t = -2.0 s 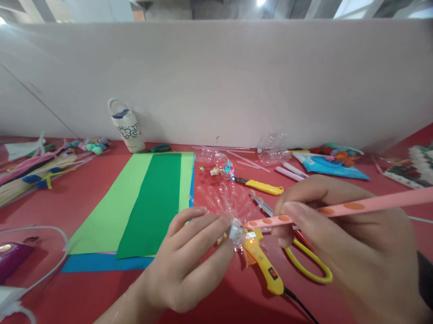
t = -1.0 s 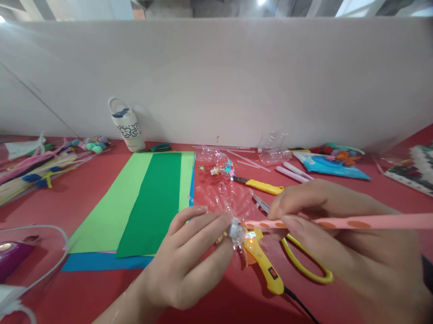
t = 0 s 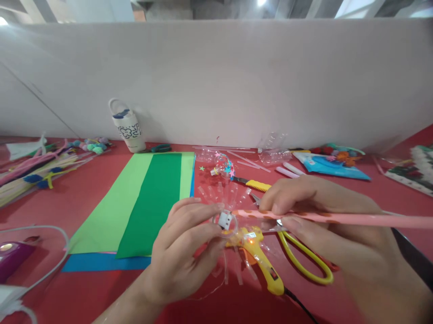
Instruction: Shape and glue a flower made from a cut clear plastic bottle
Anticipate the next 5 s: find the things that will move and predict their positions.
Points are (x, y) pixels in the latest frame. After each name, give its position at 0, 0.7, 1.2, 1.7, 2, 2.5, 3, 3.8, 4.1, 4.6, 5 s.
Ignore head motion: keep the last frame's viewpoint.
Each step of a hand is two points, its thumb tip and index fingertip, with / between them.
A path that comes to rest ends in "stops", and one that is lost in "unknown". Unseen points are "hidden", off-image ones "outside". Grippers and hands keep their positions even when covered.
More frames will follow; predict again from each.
clear plastic bottle flower: (225, 221) (219, 214) (228, 224) (215, 211) (214, 209) (218, 212) (218, 213) (216, 207) (215, 206) (216, 211) (223, 217)
pink pencil with orange spots: (338, 218) (332, 223) (323, 235) (271, 249) (268, 249) (300, 239) (284, 243) (288, 237) (287, 240) (296, 244) (296, 240)
left hand: (219, 235)/(225, 234) (213, 229)/(217, 226) (221, 237)/(228, 239) (212, 225)/(217, 221) (210, 223)/(215, 220) (211, 227)/(217, 227) (213, 227)/(220, 225) (211, 220)/(215, 217) (210, 221)/(214, 219) (210, 224)/(216, 226) (213, 230)/(219, 236)
right hand: (282, 214)/(279, 222) (288, 214)/(279, 210) (264, 214)/(246, 217) (242, 241)/(229, 228) (240, 232)/(230, 232) (260, 211)/(243, 209) (244, 218)/(241, 221) (243, 210)/(237, 208) (243, 213)/(237, 211) (246, 216)/(247, 213) (247, 216)/(245, 214)

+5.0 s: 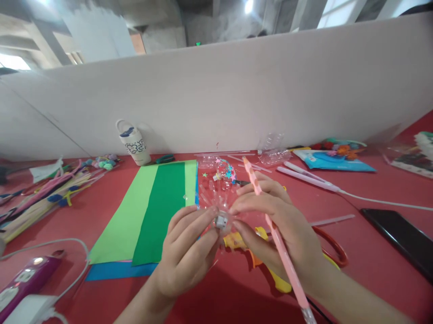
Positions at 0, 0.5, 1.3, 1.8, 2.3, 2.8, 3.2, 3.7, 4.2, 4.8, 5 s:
clear plastic bottle flower: (222, 221) (203, 200) (218, 207) (220, 199) (204, 181) (198, 177) (209, 191) (227, 195) (205, 166) (215, 200) (215, 205)
pink pencil with orange spots: (276, 234) (354, 179) (244, 204) (242, 203) (240, 202) stops
yellow hot glue gun: (256, 248) (256, 248) (256, 248) (256, 248) (256, 248) (257, 246) (274, 212) (282, 180) stops
left hand: (215, 233)/(220, 237) (192, 200)/(187, 197) (210, 209)/(212, 199) (218, 203)/(215, 197) (211, 187)/(202, 179) (201, 183)/(197, 175) (210, 199)/(207, 183) (230, 203)/(223, 192) (205, 170)/(202, 164) (212, 203)/(211, 192) (212, 208)/(214, 196)
right hand: (242, 217)/(237, 216) (299, 160)/(276, 168) (249, 204)/(244, 206) (240, 198)/(237, 200) (231, 215)/(223, 204) (265, 247)/(264, 239) (293, 233)/(287, 222) (280, 183)/(279, 184) (264, 177)/(253, 203) (302, 215)/(300, 231) (288, 184)/(275, 184)

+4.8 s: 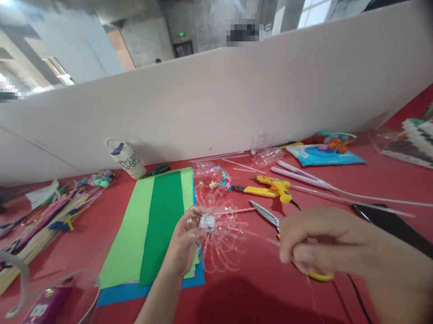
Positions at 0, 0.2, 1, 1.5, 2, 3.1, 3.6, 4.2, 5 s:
clear plastic bottle flower: (210, 222) (211, 227) (219, 228) (219, 241) (217, 245) (222, 251) (215, 242) (223, 251) (223, 252)
left hand: (207, 227)/(205, 213) (208, 232)/(209, 217) (215, 232)/(215, 220) (220, 250)/(212, 232) (222, 252)/(213, 236) (222, 257)/(217, 240) (212, 247)/(209, 230) (216, 245)/(220, 234) (218, 249)/(219, 236)
right hand: (287, 250)/(287, 263) (275, 212)/(264, 208) (266, 218)/(252, 210) (247, 246)/(245, 259) (235, 256)/(229, 259) (248, 262)/(246, 272) (254, 277)/(257, 284) (262, 254)/(250, 258) (263, 255)/(254, 263)

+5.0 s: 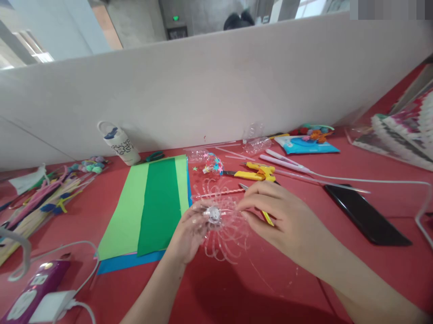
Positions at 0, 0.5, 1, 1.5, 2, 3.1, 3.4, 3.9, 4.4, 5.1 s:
clear plastic bottle flower: (214, 215) (217, 221) (216, 220) (218, 222) (218, 225) (222, 223) (221, 223) (223, 225) (221, 228) (219, 202)
left hand: (210, 215)/(211, 206) (215, 219)/(217, 210) (213, 216)/(215, 211) (215, 218)/(217, 214) (213, 222)/(217, 214) (220, 229)/(218, 218) (220, 229)/(217, 217) (223, 231)/(221, 219) (217, 229)/(218, 217) (214, 200)/(218, 192)
right hand: (247, 212)/(239, 217) (243, 214)/(235, 223) (246, 220)/(238, 227) (249, 212)/(245, 220) (252, 214)/(250, 220) (249, 212)/(249, 222) (242, 223)/(242, 232) (248, 229)/(248, 240) (252, 215)/(251, 225) (240, 187)/(236, 192)

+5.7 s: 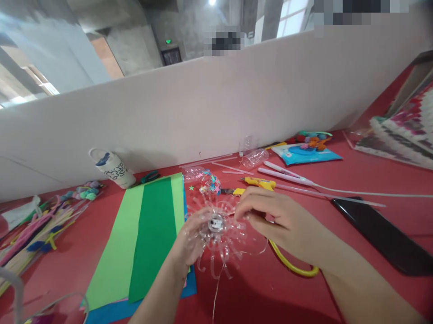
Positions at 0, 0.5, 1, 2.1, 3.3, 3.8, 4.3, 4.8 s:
clear plastic bottle flower: (216, 223) (216, 224) (219, 220) (218, 214) (219, 262) stops
left hand: (211, 217)/(216, 213) (211, 217)/(215, 213) (213, 218)/(217, 211) (220, 220)/(214, 210) (202, 253)/(204, 243) (198, 251)/(207, 248) (205, 254)/(209, 254) (207, 252)/(208, 257)
right hand: (249, 214)/(238, 224) (241, 210)/(233, 216) (249, 211)/(238, 214) (245, 219)/(241, 227) (223, 248)/(219, 254) (217, 244)/(214, 247) (220, 244)/(216, 248) (219, 247)/(216, 254)

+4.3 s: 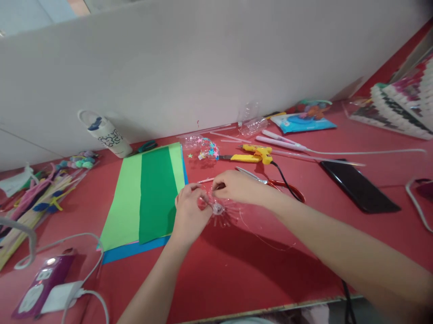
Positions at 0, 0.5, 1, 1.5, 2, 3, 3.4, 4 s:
clear plastic bottle flower: (218, 208) (217, 209) (216, 210) (215, 210) (214, 208) (212, 187) (217, 187) (212, 182)
left hand: (205, 205)/(209, 204) (207, 203)/(208, 207) (206, 203)/(207, 205) (206, 201)/(207, 205) (205, 202)/(207, 206) (184, 189)/(205, 192) (205, 187)/(216, 179) (202, 206)/(209, 176)
right hand: (219, 193)/(215, 198) (219, 196)/(215, 202) (221, 195)/(216, 199) (220, 194)/(218, 198) (222, 196)/(221, 200) (221, 179)/(224, 187) (233, 184)/(230, 192) (258, 197)/(241, 198)

